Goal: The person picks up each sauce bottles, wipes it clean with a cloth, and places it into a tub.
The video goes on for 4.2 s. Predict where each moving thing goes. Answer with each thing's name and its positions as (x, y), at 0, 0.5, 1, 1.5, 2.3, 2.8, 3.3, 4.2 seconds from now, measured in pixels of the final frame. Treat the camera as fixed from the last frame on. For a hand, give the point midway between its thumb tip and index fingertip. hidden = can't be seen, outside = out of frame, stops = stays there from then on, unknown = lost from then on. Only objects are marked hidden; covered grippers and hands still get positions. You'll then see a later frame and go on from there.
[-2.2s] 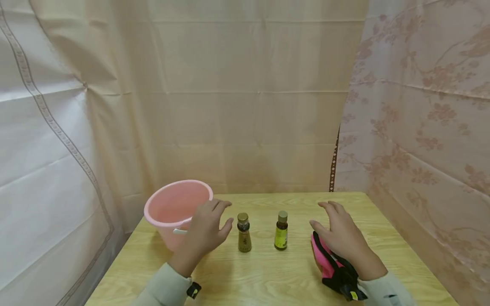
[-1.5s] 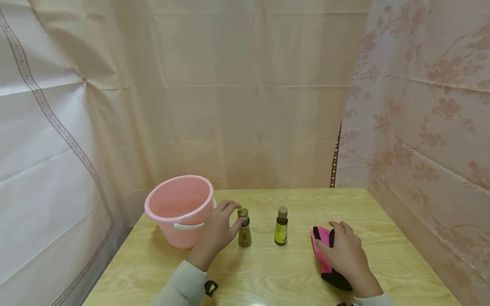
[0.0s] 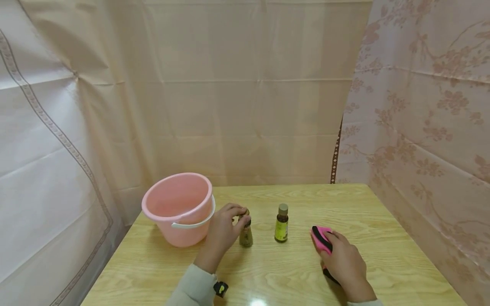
brown sauce bottle with gold cap: (246, 230) (247, 235) (247, 237) (249, 241) (252, 244) stops
pink and black cloth: (325, 252) (324, 252) (326, 249) (316, 244) (281, 246) (273, 249) stops
left hand: (250, 213) (251, 219) (252, 221) (253, 225) (254, 228) (258, 229) stops
right hand: (324, 241) (323, 244) (325, 240) (316, 230) (282, 234) (271, 237) stops

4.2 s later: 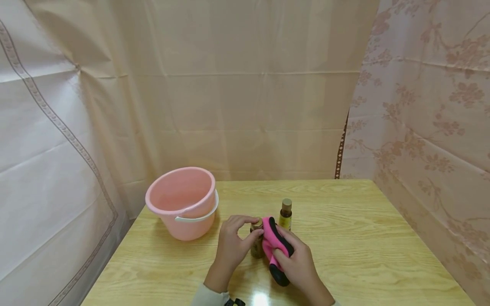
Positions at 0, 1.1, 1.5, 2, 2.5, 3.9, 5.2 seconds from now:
pink and black cloth: (276, 248) (277, 258) (277, 258) (277, 255) (277, 252) (279, 259) (279, 251)

